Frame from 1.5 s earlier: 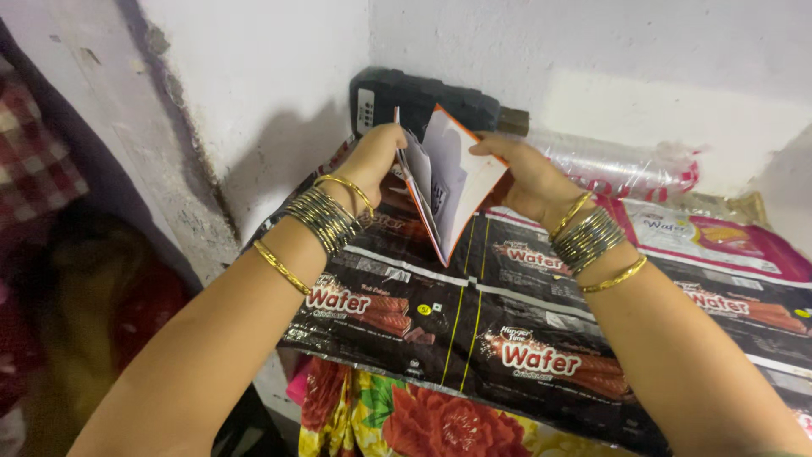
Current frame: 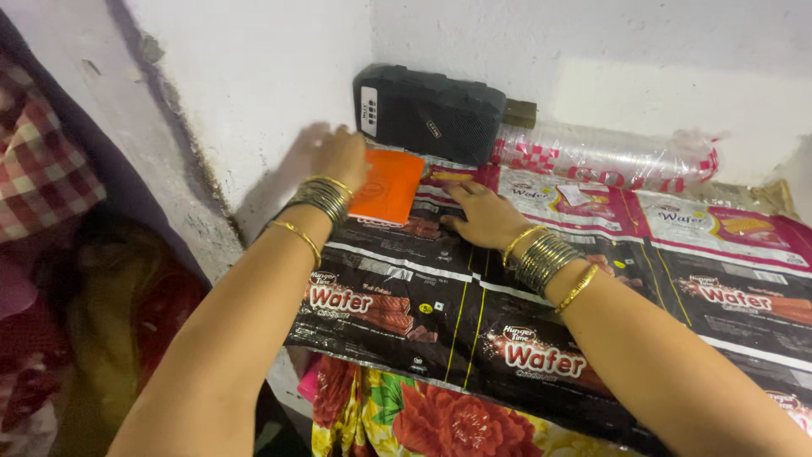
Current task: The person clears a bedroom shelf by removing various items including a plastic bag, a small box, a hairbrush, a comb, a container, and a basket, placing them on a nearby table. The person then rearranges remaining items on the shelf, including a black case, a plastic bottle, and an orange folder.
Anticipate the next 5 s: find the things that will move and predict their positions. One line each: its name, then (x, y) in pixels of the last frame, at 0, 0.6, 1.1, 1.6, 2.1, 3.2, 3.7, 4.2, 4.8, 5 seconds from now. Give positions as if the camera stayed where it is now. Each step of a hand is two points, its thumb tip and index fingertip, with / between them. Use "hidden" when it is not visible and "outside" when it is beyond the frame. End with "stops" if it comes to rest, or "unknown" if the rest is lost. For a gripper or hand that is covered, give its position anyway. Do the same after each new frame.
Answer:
orange booklet: (383, 185) (366, 173) (368, 171) (357, 170) stops
left hand: (370, 167)/(354, 158) (404, 200)/(387, 173) (426, 196)/(402, 166) (434, 212)/(412, 186) (429, 212)/(406, 187) (236, 410)/(206, 340) outside unknown
right hand: (445, 220)/(447, 186) (445, 220)/(450, 198) (446, 222)/(449, 197) (445, 218)/(451, 196) (487, 242)/(490, 219) (303, 380)/(271, 316) outside unknown

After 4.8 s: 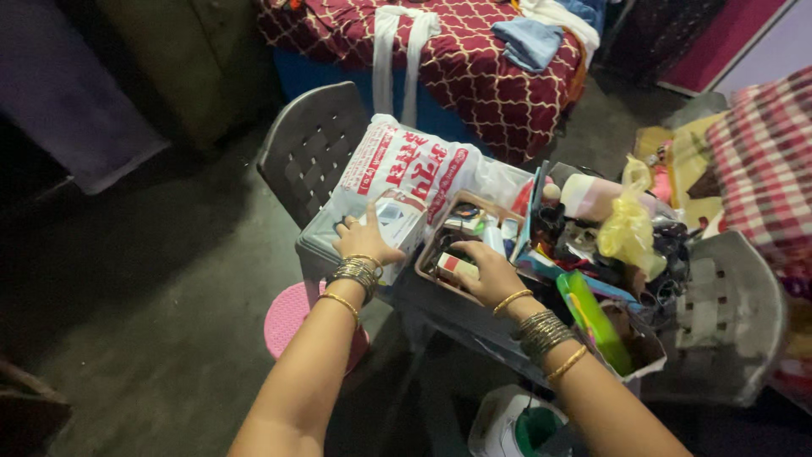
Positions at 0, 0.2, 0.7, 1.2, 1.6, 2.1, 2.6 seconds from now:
blood pressure monitor box: (384, 234) (386, 225) (392, 221) (616, 325) outside outside hidden
left hand: (401, 260)/(367, 201) (392, 252)/(366, 199) (382, 240)/(359, 173) (477, 289)/(513, 197) (634, 351)/(726, 271) outside unknown
right hand: (457, 272)/(454, 245) (450, 271)/(449, 247) (439, 262)/(450, 210) (520, 296)/(545, 201) (657, 366)/(750, 280) outside unknown

